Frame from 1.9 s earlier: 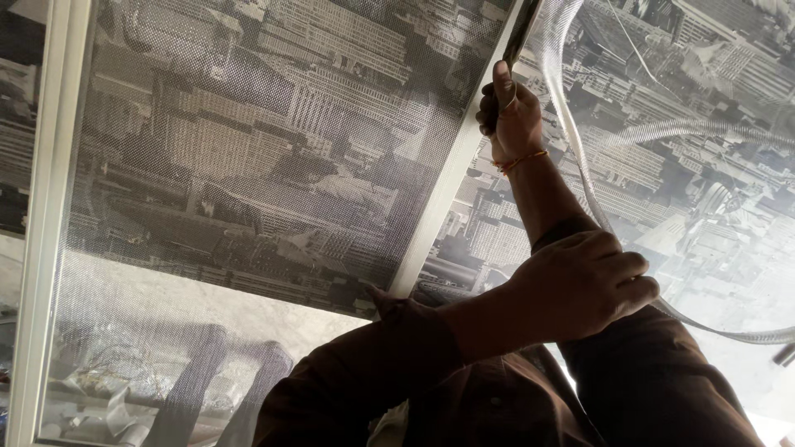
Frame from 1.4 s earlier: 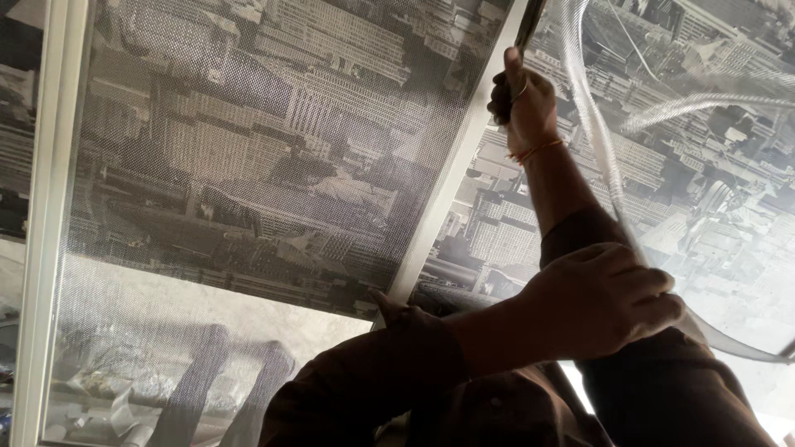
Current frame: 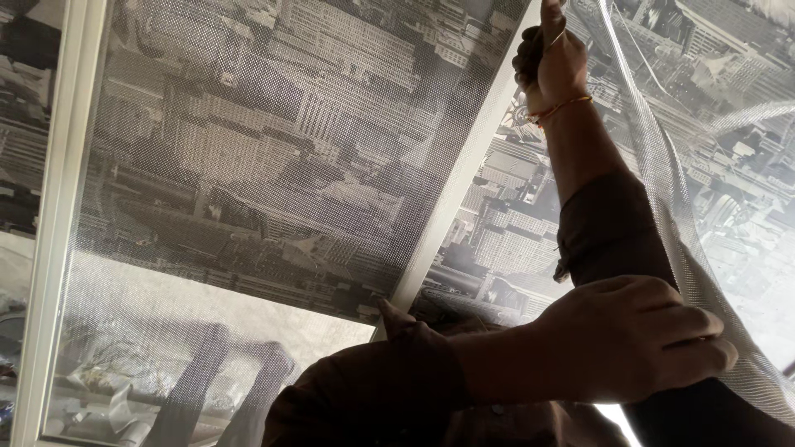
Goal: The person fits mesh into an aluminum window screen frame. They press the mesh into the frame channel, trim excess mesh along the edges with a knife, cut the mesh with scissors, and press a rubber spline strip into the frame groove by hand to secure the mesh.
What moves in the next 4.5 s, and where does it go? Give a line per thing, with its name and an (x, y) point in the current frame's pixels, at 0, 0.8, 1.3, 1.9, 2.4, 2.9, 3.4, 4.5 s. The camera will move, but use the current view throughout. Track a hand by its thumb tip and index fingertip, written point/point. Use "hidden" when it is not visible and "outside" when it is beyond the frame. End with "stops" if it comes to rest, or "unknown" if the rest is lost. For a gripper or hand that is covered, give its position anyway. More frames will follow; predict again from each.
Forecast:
aluminum window screen frame with mesh: (261, 199) (261, 199) (261, 199) (261, 199) (261, 199) (261, 199) (261, 199) (108, 27)
brass-handled scissors: (542, 17) (576, 150) (596, 252) stops
strip of excess mesh: (677, 223) (703, 323) (658, 342) outside (489, 368) (462, 302) outside hidden
left hand: (698, 361)/(733, 353) (660, 392)/(682, 377) (596, 381)/(581, 347) outside/(496, 428) (491, 323)/(469, 304) (457, 270)/(443, 269) (405, 222)/(402, 222) (138, 295)/(164, 300)
right hand: outside/(531, 35) (566, 184)/(575, 208) (529, 277)/(540, 276) (521, 382)/(511, 333) (463, 380)/(448, 324) (448, 300)/(438, 288) outside (518, 145)/(526, 105)

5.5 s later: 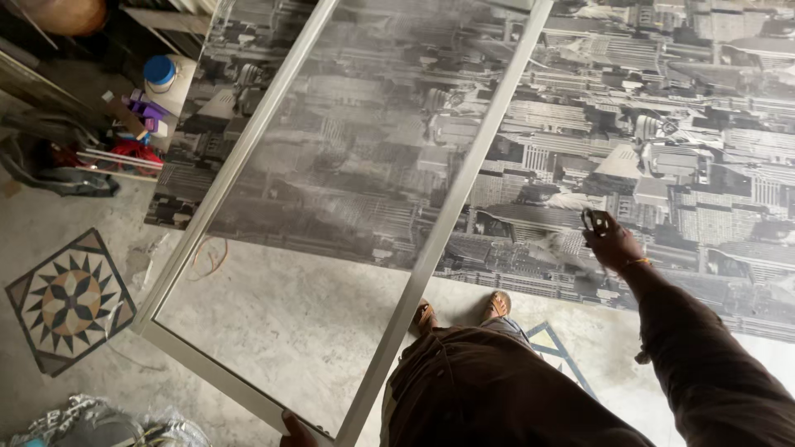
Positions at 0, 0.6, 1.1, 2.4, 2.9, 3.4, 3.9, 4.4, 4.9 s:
aluminum window screen frame with mesh: (348, 199) (482, 185) (587, 184) (506, 161) (506, 167) (506, 172) (520, 171) stops
brass-handled scissors: (598, 226) (606, 250) (660, 302) (611, 313) outside outside outside hidden hidden
metal try square: outside outside outside outside outside outside outside (510, 157) (441, 125)
left hand: (280, 393)/(296, 403) (321, 337)/(333, 354) (356, 232)/(340, 242) (338, 170)/(320, 160) unknown
right hand: (579, 227)/(586, 223) (570, 219)/(571, 228) (632, 265)/(629, 274) (582, 317)/(575, 317) outside outside outside (514, 202)/(520, 191) (416, 197)/(417, 187)

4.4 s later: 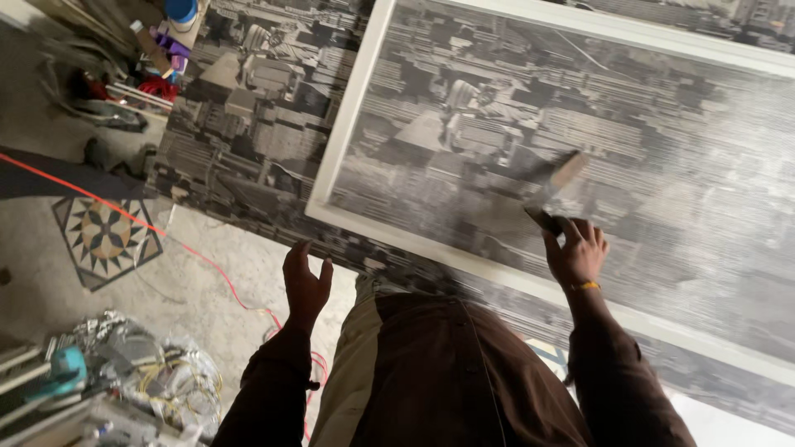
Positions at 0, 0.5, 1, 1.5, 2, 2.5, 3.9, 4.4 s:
metal try square: (553, 192) (493, 154) stops
left hand: (330, 258)/(309, 238) (333, 225)/(329, 201) (341, 233)/(344, 212) (341, 223)/(344, 213) (355, 218)/(353, 205) (359, 218)/(352, 201) (367, 241)/(368, 215) (362, 240)/(364, 210)
right hand: (548, 230)/(558, 219) (438, 209)/(441, 197) (355, 230)/(355, 219) (352, 225)/(353, 220) (363, 221)/(370, 220) (362, 224)/(370, 219) (399, 230)/(401, 226) (414, 237)/(421, 234)

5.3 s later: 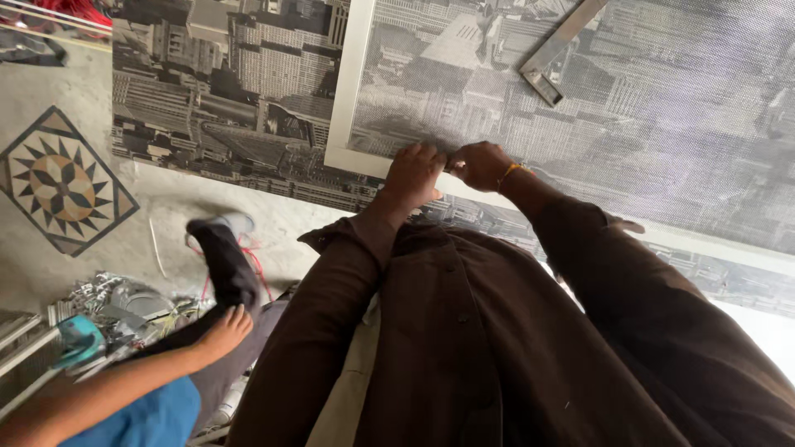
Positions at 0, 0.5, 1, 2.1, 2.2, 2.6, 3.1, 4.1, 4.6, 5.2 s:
left hand: (438, 194)/(441, 161) (435, 191)/(436, 159) (432, 194)/(435, 160) (502, 207)/(506, 170) (503, 207)/(506, 169) (504, 207)/(507, 169) (567, 210)/(575, 186) (549, 220)/(554, 182) (567, 216)/(579, 183) (603, 229)/(618, 193)
right hand: (456, 174)/(453, 170) (485, 185)/(484, 177) (513, 190)/(510, 185) (540, 191)/(535, 184) (543, 192)/(538, 185) (567, 199)/(561, 192) (576, 199)/(574, 194) (609, 207)/(600, 202) (628, 216)/(624, 209) (636, 217)/(633, 210)

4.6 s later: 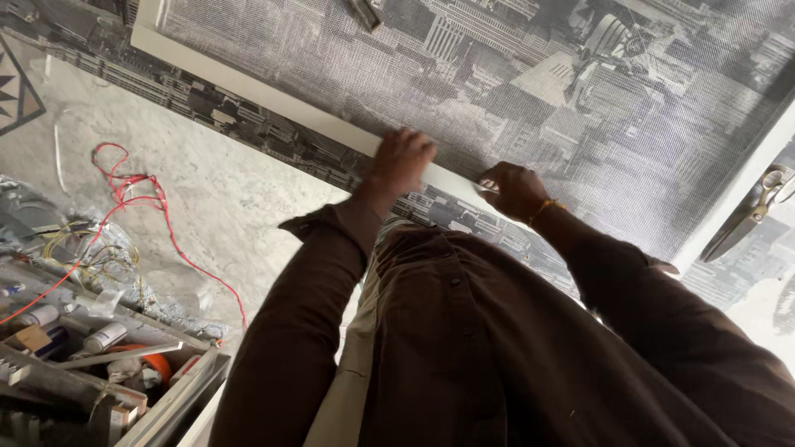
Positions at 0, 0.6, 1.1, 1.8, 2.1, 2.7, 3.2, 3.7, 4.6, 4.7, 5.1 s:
left hand: (424, 179)/(435, 146) (457, 200)/(473, 165) (454, 197)/(469, 162) (503, 218)/(514, 191) (512, 225)/(527, 197) (533, 237)/(551, 207) (549, 239)/(568, 216) (569, 247)/(585, 226) (586, 257)/(605, 233) (591, 261)/(607, 235) (597, 264)/(609, 240)
right hand: (478, 189)/(477, 182) (486, 191)/(488, 187) (503, 199)/(502, 194) (519, 198)/(515, 195) (528, 212)/(528, 208) (550, 223)/(546, 215) (568, 231)/(564, 222) (585, 242)/(583, 233) (606, 252)/(604, 240) (614, 260)/(613, 245) (628, 251)/(622, 249)

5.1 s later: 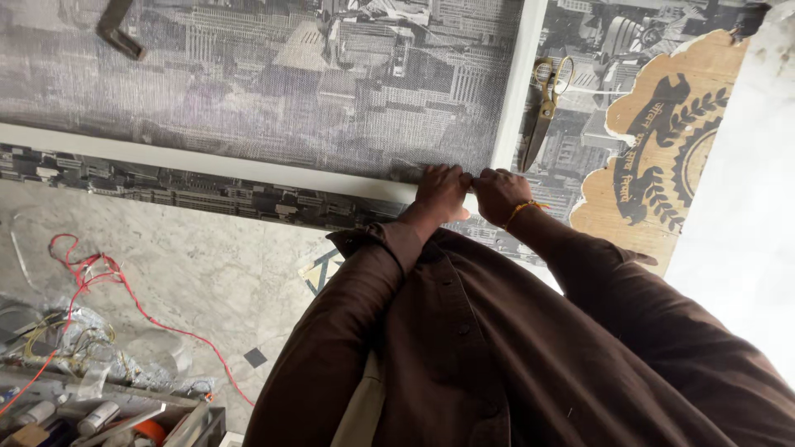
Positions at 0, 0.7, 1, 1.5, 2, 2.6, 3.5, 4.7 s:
metal try square: (116, 27) (116, 27) (116, 27) (116, 27) (116, 27) (125, 0) outside outside
left hand: (465, 212)/(467, 185) (466, 215)/(464, 180) (468, 213)/(466, 179) (410, 209)/(394, 181) (236, 319)/(241, 324) (168, 311)/(168, 313) (51, 77)/outside (42, 76)/outside
right hand: (478, 190)/(476, 190) (488, 185)/(492, 184) (493, 184)/(504, 180) (506, 161)/(523, 136) (300, 140)/(295, 108) (184, 39)/(193, 6) (110, 89)/(122, 92) (8, 105)/(38, 105)

